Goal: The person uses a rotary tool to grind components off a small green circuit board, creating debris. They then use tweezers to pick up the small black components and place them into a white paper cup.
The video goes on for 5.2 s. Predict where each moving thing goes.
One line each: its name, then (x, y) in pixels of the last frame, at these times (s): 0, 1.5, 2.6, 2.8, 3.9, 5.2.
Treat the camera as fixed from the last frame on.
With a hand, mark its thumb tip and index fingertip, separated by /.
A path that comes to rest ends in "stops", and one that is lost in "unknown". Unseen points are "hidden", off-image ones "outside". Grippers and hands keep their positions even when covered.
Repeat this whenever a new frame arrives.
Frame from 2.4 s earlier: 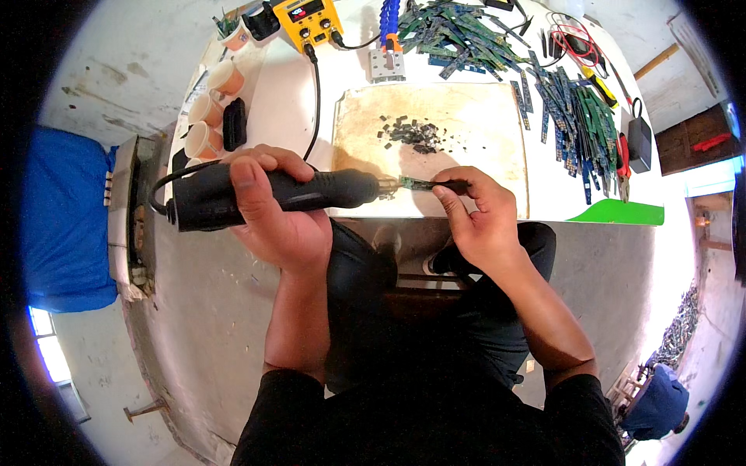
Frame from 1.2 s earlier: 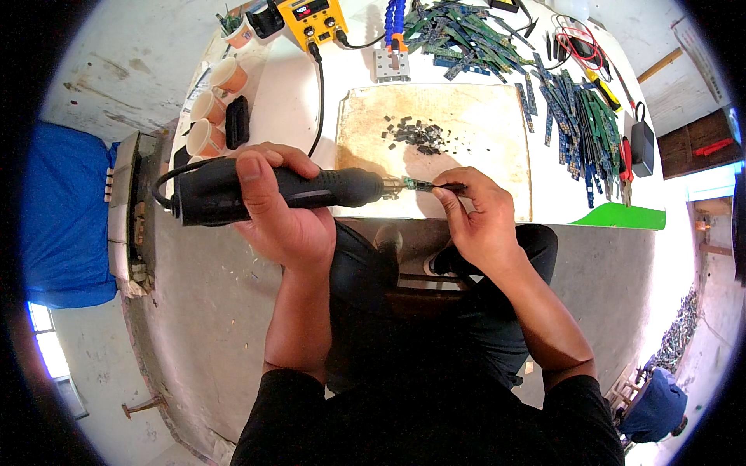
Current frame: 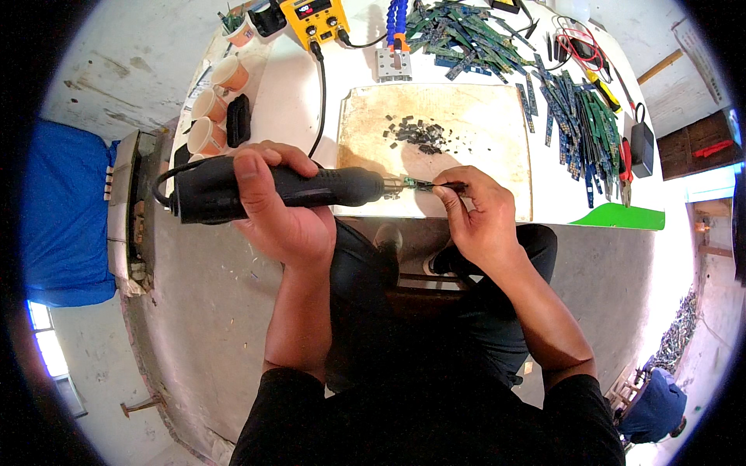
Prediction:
black hot air gun: (282, 190) (290, 189) (292, 187) (291, 188) (292, 185) (310, 184)
black tweezers: (443, 185) (449, 190) (447, 193) (447, 195) (450, 184) (459, 187)
left hand: (226, 157)/(264, 162) (231, 156)/(268, 160) (238, 153)/(269, 160) (237, 153)/(269, 158) (231, 154)/(269, 157) (259, 154)/(291, 155)
right hand: (441, 188)/(442, 182) (446, 194)/(448, 186) (443, 198)/(444, 191) (443, 199)/(443, 191) (450, 189)/(451, 179) (456, 193)/(459, 184)

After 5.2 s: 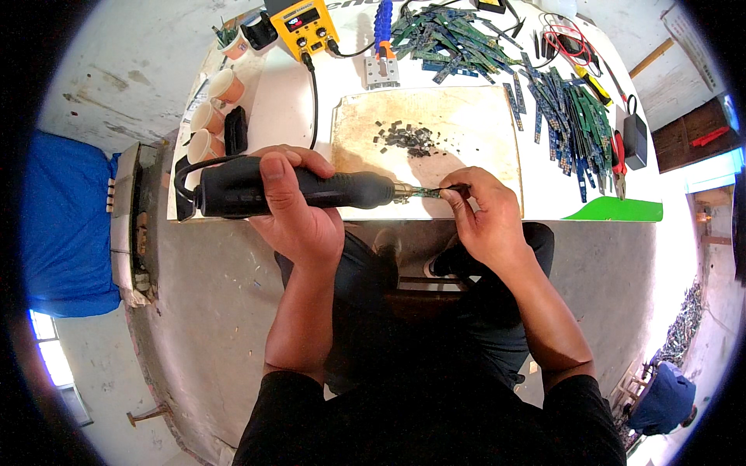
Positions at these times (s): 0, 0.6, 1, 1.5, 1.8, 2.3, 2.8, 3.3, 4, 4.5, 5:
left hand: (252, 162)/(283, 163) (251, 160)/(283, 161) (254, 160)/(284, 160) (255, 160)/(283, 161) (256, 157)/(281, 159) (254, 157)/(280, 160) (254, 159)/(282, 160) (244, 159)/(272, 161) stops

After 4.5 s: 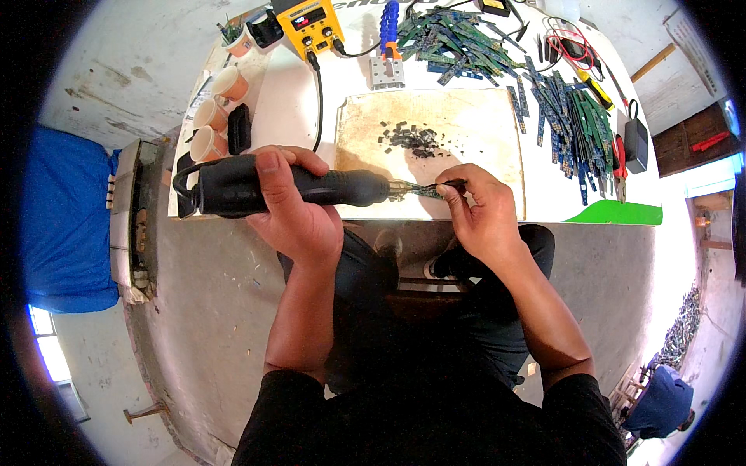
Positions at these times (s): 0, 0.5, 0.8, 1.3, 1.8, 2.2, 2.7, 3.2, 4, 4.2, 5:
black hot air gun: (297, 188) (298, 188) (298, 187) (296, 187) (300, 186) (301, 185) (296, 188) (296, 189) (293, 191) (296, 190) (326, 187)
black tweezers: (444, 184) (444, 183) (445, 184) (444, 185) (442, 188) (442, 187) (441, 187) (442, 186) (445, 174) (455, 151) (486, 202)
tiny black chip: hidden hidden hidden hidden hidden hidden hidden hidden (417, 175) (429, 149) hidden
left hand: (254, 156)/(276, 158) (255, 155)/(277, 161) (257, 155)/(280, 160) (256, 155)/(276, 160) (258, 154)/(282, 160) (258, 152)/(280, 160) (249, 158)/(276, 161) (247, 161)/(278, 165) (243, 161)/(273, 164) (242, 162)/(274, 163) (279, 157)/(313, 158)
right hand: (444, 187)/(444, 182) (444, 187)/(444, 182) (444, 188)/(444, 182) (444, 187)/(444, 181) (439, 189)/(440, 182) (440, 193)/(441, 185) (440, 190)/(440, 184) (440, 193)/(442, 185) (447, 176)/(448, 169) (453, 158)/(455, 149) (485, 206)/(487, 198)

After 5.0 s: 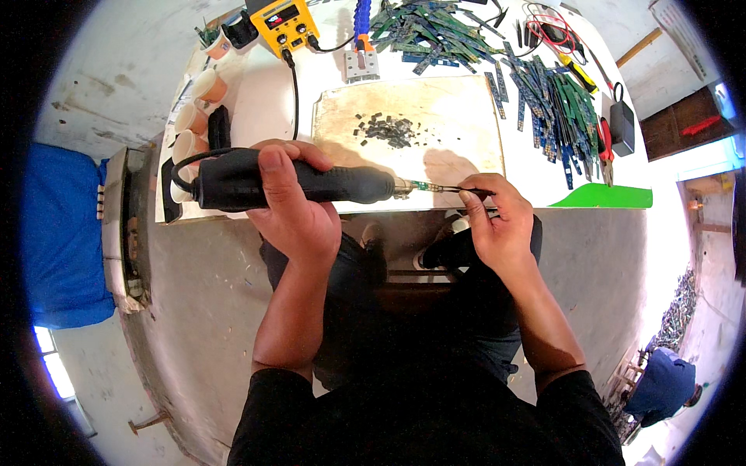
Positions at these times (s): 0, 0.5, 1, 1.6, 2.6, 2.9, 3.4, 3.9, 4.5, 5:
black hot air gun: (298, 182) (320, 176) stops
left hand: (250, 156)/(285, 155) (270, 155)/(306, 148) (277, 152)/(313, 146) (282, 152)/(315, 144) (282, 150)/(316, 143) (282, 150)/(315, 143) (287, 149)/(315, 144) (281, 148)/(313, 142) stops

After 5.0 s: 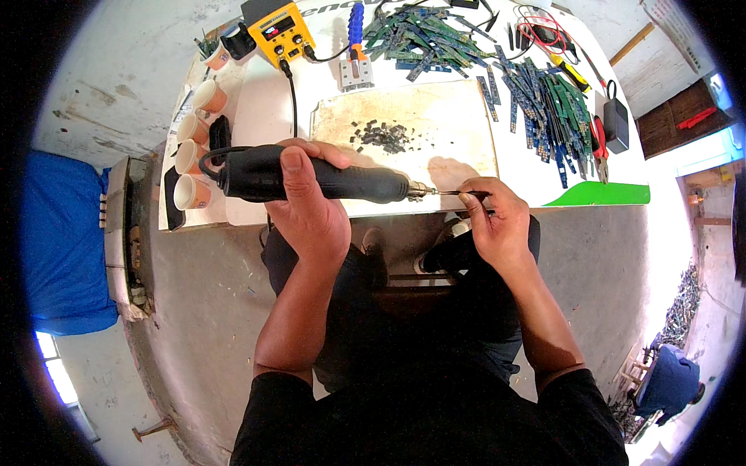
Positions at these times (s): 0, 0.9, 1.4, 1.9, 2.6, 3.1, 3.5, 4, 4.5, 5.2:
black hot air gun: (318, 179) (315, 180) (314, 181) (313, 180) (313, 181) (314, 181) (314, 180) (313, 181) (302, 180) (251, 181)
black tweezers: (466, 192) (467, 192) (467, 192) (467, 192) (467, 191) (466, 191) (467, 191) (467, 191) (470, 179) (410, 206)
small green circuit board strip: (421, 190) (421, 190) (421, 190) (421, 190) (421, 190) (421, 190) (421, 190) (421, 190) (421, 190) (378, 188)
left hand: (277, 156)/(307, 150) (273, 157)/(305, 152) (271, 156)/(305, 152) (271, 158)/(304, 153) (271, 157)/(304, 153) (272, 157)/(306, 153) (274, 156)/(305, 152) (272, 156)/(303, 153) (242, 158)/(281, 153) (200, 168)/(228, 161)
right hand: (468, 194)/(467, 188) (466, 196)/(466, 190) (466, 193)/(467, 189) (465, 193)/(467, 188) (466, 193)/(467, 189) (465, 194)/(466, 190) (466, 194)/(466, 189) (465, 193)/(465, 188) (464, 179)/(466, 173) (402, 204)/(397, 195)

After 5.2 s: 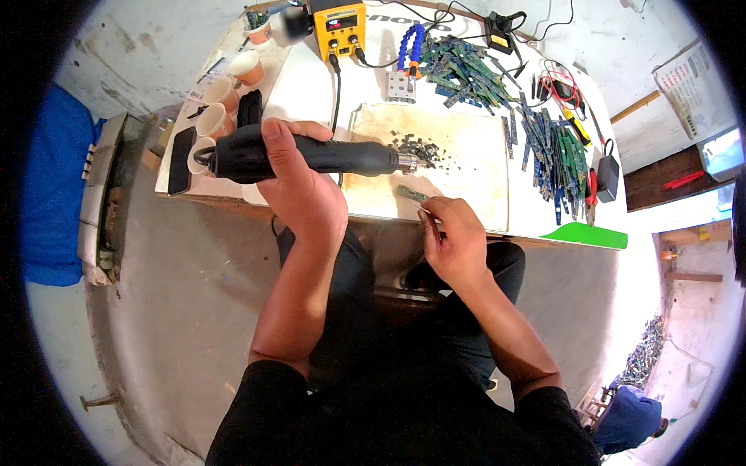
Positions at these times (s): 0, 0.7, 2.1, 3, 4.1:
black hot air gun: (309, 156) (297, 155) outside (298, 26) (298, 26)
black tweezers: (434, 217) (466, 202) (554, 199) (547, 194) (540, 177)
small green circuit board strip: (413, 195) (440, 186) hidden hidden hidden
left hand: (265, 126)/(288, 131) (248, 126)/(275, 130) outside (301, 67)/(318, 34) (214, 179)/(184, 178)
right hand: (426, 214)/(426, 204) (463, 208)/(460, 196) (547, 191)/(548, 185) (542, 188)/(542, 182) (534, 173)/(535, 167)

